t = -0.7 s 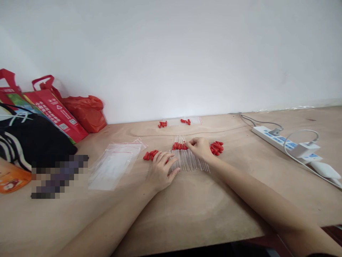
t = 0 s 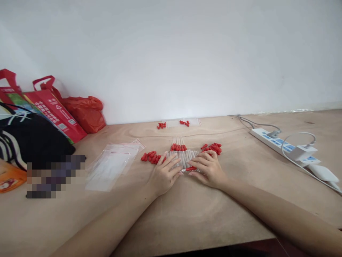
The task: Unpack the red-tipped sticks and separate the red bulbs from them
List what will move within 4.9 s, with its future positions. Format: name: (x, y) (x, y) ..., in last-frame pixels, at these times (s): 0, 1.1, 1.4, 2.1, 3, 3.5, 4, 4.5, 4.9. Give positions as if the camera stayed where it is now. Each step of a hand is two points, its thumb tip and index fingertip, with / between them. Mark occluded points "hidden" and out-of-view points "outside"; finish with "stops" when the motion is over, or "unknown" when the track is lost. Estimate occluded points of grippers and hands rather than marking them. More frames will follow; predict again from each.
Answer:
red rubber bulb: (191, 169) (192, 176) (200, 168) (220, 142) (224, 150) (226, 155) stops
clear glass stick: (181, 171) (182, 175) (179, 172) (195, 153) hidden hidden hidden hidden hidden
red rubber bulb: hidden hidden hidden hidden hidden (185, 147) (185, 147) (184, 149) (192, 152)
clear glass stick: hidden hidden hidden hidden hidden (183, 140) (183, 140) (182, 141) (178, 149)
left hand: (181, 173)/(183, 170) (180, 177)/(184, 179) (175, 174)/(178, 176) (193, 158)/(198, 156) (182, 174)/(184, 164) (174, 172)/(177, 166) (174, 172)/(177, 166) (173, 171)/(175, 165) (174, 169)/(174, 153)
right hand: (191, 171)/(189, 165) (196, 177)/(193, 179) (201, 173)/(199, 174) (219, 143)/(220, 142) (221, 141)/(219, 143) (233, 137)/(229, 142) (199, 146)/(201, 149) (184, 145)/(188, 149) (193, 153)/(196, 155)

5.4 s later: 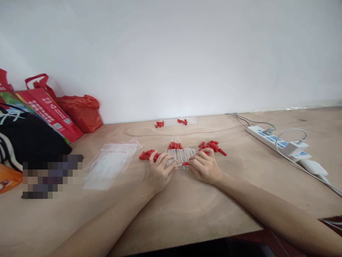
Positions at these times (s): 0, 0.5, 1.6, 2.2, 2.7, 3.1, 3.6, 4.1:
red rubber bulb: (185, 164) (185, 168) (212, 137) (214, 145) hidden hidden hidden hidden
clear glass stick: (177, 166) (176, 169) (167, 150) (174, 156) hidden hidden hidden hidden
red rubber bulb: hidden hidden hidden (180, 146) (180, 146) (180, 146) (185, 140) (189, 165)
clear glass stick: hidden hidden hidden (179, 139) (179, 139) (178, 140) (181, 134) (179, 167)
left hand: (175, 166)/(178, 163) (175, 169)/(177, 170) (164, 157)/(168, 148) (177, 165)/(178, 154) (176, 172)/(175, 156) (173, 171)/(173, 159) (170, 166)/(173, 157) (178, 167)/(181, 162)
right hand: (189, 164)/(189, 164) (187, 168)/(187, 167) (214, 140)/(211, 138) (207, 143)/(211, 146) (198, 140)/(199, 143) (182, 144)/(185, 145) (184, 137)/(187, 140) (192, 164)/(195, 167)

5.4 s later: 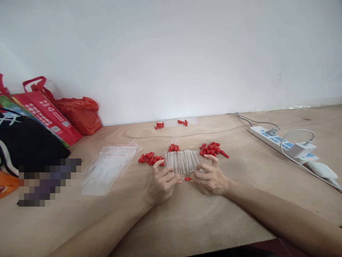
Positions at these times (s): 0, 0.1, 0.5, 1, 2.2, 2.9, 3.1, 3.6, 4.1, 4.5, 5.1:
red rubber bulb: (188, 178) (188, 179) (199, 165) (219, 138) hidden hidden hidden hidden hidden hidden hidden
clear glass stick: (180, 179) (180, 179) (173, 171) (176, 153) hidden hidden hidden hidden hidden hidden hidden
red rubber bulb: hidden hidden hidden hidden (176, 147) (174, 147) (182, 145) (190, 166) (189, 173) (196, 163) (218, 139)
clear glass stick: hidden hidden hidden hidden (176, 141) (174, 141) (178, 141) (179, 169) (180, 173) (176, 166) (178, 155)
left hand: (180, 177)/(178, 180) (180, 177)/(179, 180) (170, 173)/(171, 172) (174, 158)/(178, 157) (175, 166)/(174, 160) (169, 164)/(167, 166) (169, 165)/(169, 162) (179, 169)/(180, 168) (179, 172)/(179, 174) (171, 168)/(171, 168) (177, 157)/(181, 156)
right hand: (194, 178)/(193, 180) (194, 178)/(193, 180) (202, 165)/(198, 163) (220, 140)/(221, 141) (228, 138)/(227, 144) (175, 148)/(179, 149) (181, 143)/(184, 147) (195, 168)/(193, 166) (192, 172)/(191, 172) (198, 163)/(198, 163) (220, 140)/(220, 141)

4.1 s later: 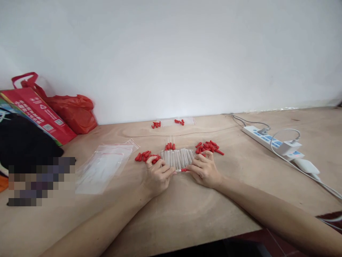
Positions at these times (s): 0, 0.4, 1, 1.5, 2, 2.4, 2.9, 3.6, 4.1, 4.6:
red rubber bulb: (185, 170) (191, 161) (213, 138) (213, 143) hidden hidden hidden hidden hidden hidden
clear glass stick: (176, 171) (172, 163) (174, 153) hidden hidden hidden hidden hidden hidden hidden
red rubber bulb: (174, 146) (174, 146) (174, 146) (174, 146) (174, 146) (173, 147) (183, 141) (185, 168) (186, 170) (198, 162)
clear glass stick: (173, 139) (173, 139) (173, 139) (173, 139) (173, 139) (172, 140) (174, 133) (178, 169) (179, 170) (170, 164)
left hand: (175, 170)/(175, 172) (167, 166)/(168, 166) (173, 156)/(177, 154) (182, 170)/(181, 157) (175, 179)/(172, 160) (178, 177)/(174, 157) (173, 166)/(169, 151) (177, 168)/(177, 169) (177, 169)/(176, 171) (169, 166)/(171, 167)
right hand: (187, 169)/(187, 169) (194, 161)/(193, 161) (214, 139)/(215, 140) (208, 141)/(211, 142) (190, 141)/(191, 143) (174, 144)/(178, 144) (185, 142)/(185, 142) (186, 168)/(185, 166) (188, 170)/(190, 171) (197, 165)/(195, 165)

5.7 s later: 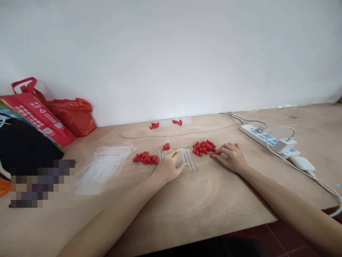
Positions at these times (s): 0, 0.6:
left hand: (185, 163)/(183, 155) (166, 146)/(163, 147)

